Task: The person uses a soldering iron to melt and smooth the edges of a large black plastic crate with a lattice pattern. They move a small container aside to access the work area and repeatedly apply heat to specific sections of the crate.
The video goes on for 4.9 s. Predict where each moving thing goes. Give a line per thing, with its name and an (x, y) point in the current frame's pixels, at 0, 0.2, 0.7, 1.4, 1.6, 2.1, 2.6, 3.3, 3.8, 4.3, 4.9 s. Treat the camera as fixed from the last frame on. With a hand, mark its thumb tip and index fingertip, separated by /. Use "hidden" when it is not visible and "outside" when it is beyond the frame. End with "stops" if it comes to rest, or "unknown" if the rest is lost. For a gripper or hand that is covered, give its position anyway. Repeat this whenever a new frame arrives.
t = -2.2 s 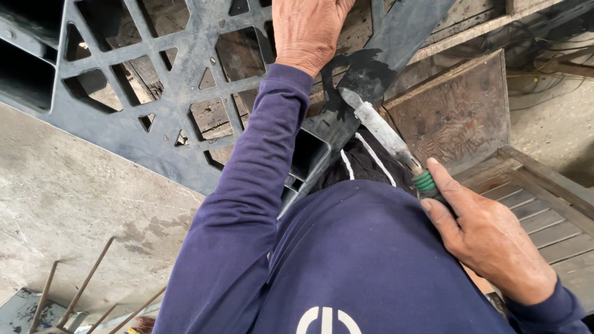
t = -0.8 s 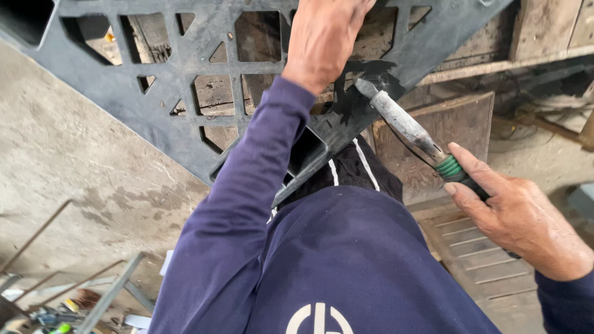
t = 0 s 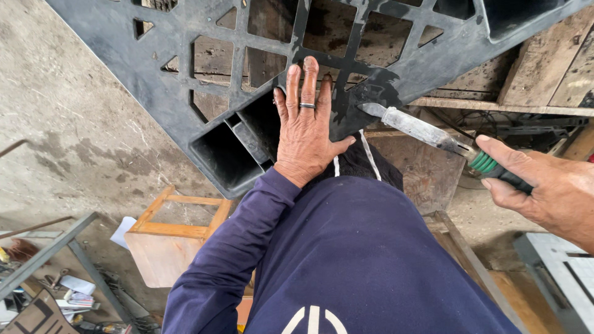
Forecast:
soldering iron with green and black handle: (457, 148) (455, 138) (460, 123) (473, 125) (470, 114) (460, 126) (450, 137) (452, 133) (488, 162) (486, 163) (487, 143)
left hand: (354, 141)/(326, 80) (356, 140)/(328, 78) (357, 138)/(333, 74) (358, 137)/(334, 74) (358, 136)/(333, 71) (359, 132)/(334, 70) (360, 131)/(334, 70) (332, 2)/outside outside outside outside
right hand: (482, 183)/(479, 135) (488, 184)/(486, 137) (493, 159)/(487, 115) (512, 157)/(498, 113) (504, 150)/(492, 102) (487, 165)/(488, 118) (477, 182)/(480, 135) (514, 191)/(493, 134) (543, 213)/(527, 177) (529, 195)/(522, 175) (521, 155)/(517, 148)

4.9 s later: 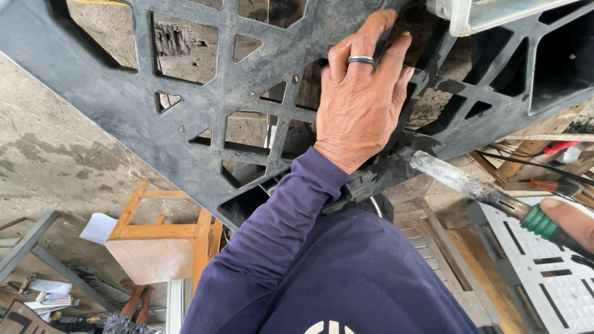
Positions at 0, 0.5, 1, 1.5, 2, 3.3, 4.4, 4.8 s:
soldering iron with green and black handle: (503, 202) (503, 192) (500, 186) (496, 181) (491, 181) (443, 214) (419, 220) (438, 221)
left hand: (409, 71)/(404, 40) (403, 70)/(399, 37) (402, 70)/(398, 37) (403, 68)/(397, 34) (405, 65)/(400, 31) (404, 111)/(410, 90) (404, 111)/(410, 94) (414, 183)/(424, 138)
right hand: (536, 225)/(529, 210) (540, 207)/(529, 199) (547, 197)/(535, 197) (537, 189)/(523, 195) (530, 189)/(515, 202) (462, 265)/(463, 226) (429, 267)/(435, 234) (439, 264)/(447, 232)

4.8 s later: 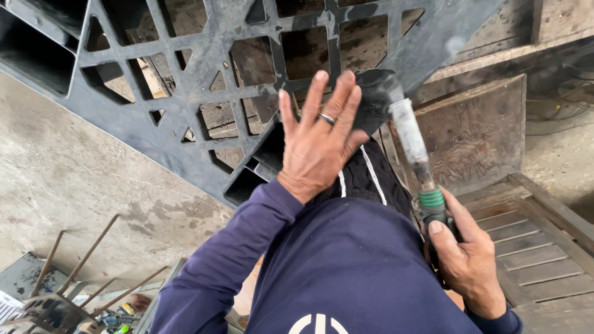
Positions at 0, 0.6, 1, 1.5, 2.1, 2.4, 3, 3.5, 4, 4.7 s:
soldering iron with green and black handle: (423, 174) (462, 151) (486, 152) (461, 152) (442, 151) (414, 164) (393, 168) (398, 163) (392, 168) (395, 175)
left hand: (368, 134)/(358, 87) (373, 89)/(329, 39) (379, 145)/(352, 85) (372, 178)/(351, 113) (369, 161)/(353, 97) (314, 70)/(302, 32) (319, 73)/(308, 38) (324, 71)/(313, 36) stops
right hand: (434, 221)/(441, 186) (447, 211)/(445, 175) (468, 211)/(459, 171) (454, 198)/(458, 168) (445, 195)/(453, 161) (432, 211)/(440, 169) (408, 215)/(419, 171) (407, 209)/(421, 167) (404, 215)/(418, 170) (406, 220)/(423, 177)

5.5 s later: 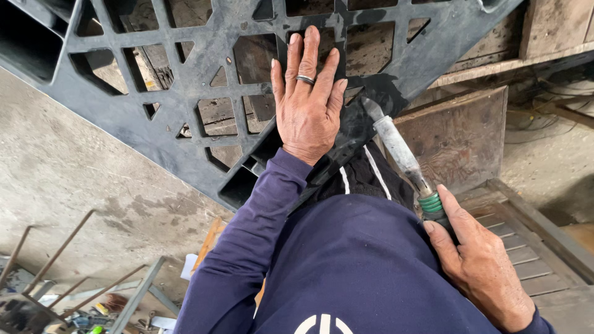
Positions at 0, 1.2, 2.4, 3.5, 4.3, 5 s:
soldering iron with green and black handle: (416, 176) (414, 180) (422, 179) (406, 185) (399, 188) (412, 168)
left hand: (345, 80)/(338, 51) (349, 82)/(341, 51) (349, 92)/(328, 58) (342, 87)/(329, 56) (334, 85)/(331, 57) (349, 141)/(313, 97)
right hand: (428, 227)/(443, 186) (422, 226)/(439, 187) (426, 228)/(449, 190) (421, 232)/(432, 190) (411, 233)/(424, 193) (431, 208)/(435, 163)

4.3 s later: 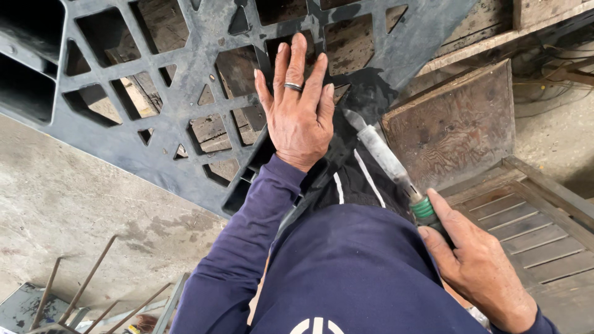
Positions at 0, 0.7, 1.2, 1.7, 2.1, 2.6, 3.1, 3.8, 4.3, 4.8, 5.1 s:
soldering iron with green and black handle: (407, 186) (417, 165) (440, 157) (434, 162) (473, 145) (451, 142) (431, 175) (379, 183) (400, 180) (447, 166) (451, 158)
left hand: (329, 87)/(323, 58) (350, 141)/(309, 101) (352, 136)/(314, 93) (351, 130)/(312, 88) (344, 129)/(346, 114) (321, 132)/(346, 94) (360, 117)/(356, 79) (383, 102)/(369, 52) (369, 102)/(350, 54) stops
right hand: (423, 231)/(433, 189) (441, 204)/(442, 158) (463, 202)/(469, 158) (454, 205)/(456, 163) (470, 205)/(453, 164) (446, 196)/(438, 162) (428, 212)/(423, 185) (397, 217)/(364, 201) (404, 216)/(406, 190) (459, 221)/(476, 169) (464, 213)/(482, 160)

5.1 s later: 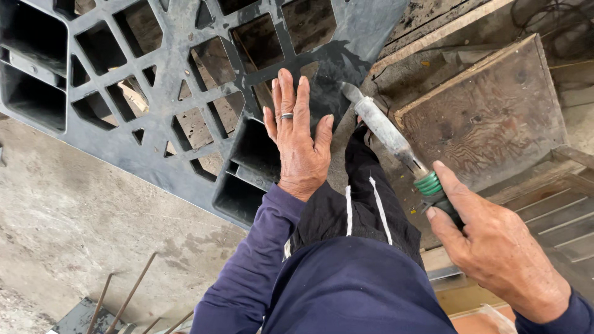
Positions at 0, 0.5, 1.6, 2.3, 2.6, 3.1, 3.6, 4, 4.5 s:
soldering iron with green and black handle: (413, 163) (413, 156) (432, 161) (444, 149) (466, 143) (582, 47) (352, 138) (330, 164) (318, 195)
large black plastic lattice crate: (176, 72) (176, 72) (176, 72) (176, 72) (173, 58) (179, 71) (182, 106) (212, 82) (239, 79)
left hand: (329, 117)/(303, 79) (325, 118)/(299, 79) (371, 111)/(325, 55) (352, 69)/(334, 3) (339, 106)/(317, 45) (362, 112)/(326, 49) (256, 197)/(239, 187) (219, 233)/(208, 227) (202, 226)/(208, 205)
right hand: (429, 216)/(443, 162) (433, 208)/(444, 154) (432, 211)/(439, 170) (445, 200)/(445, 156) (463, 195)/(463, 150) (542, 130)/outside (369, 189)/(361, 145) (360, 207)/(347, 177) (348, 232)/(334, 192)

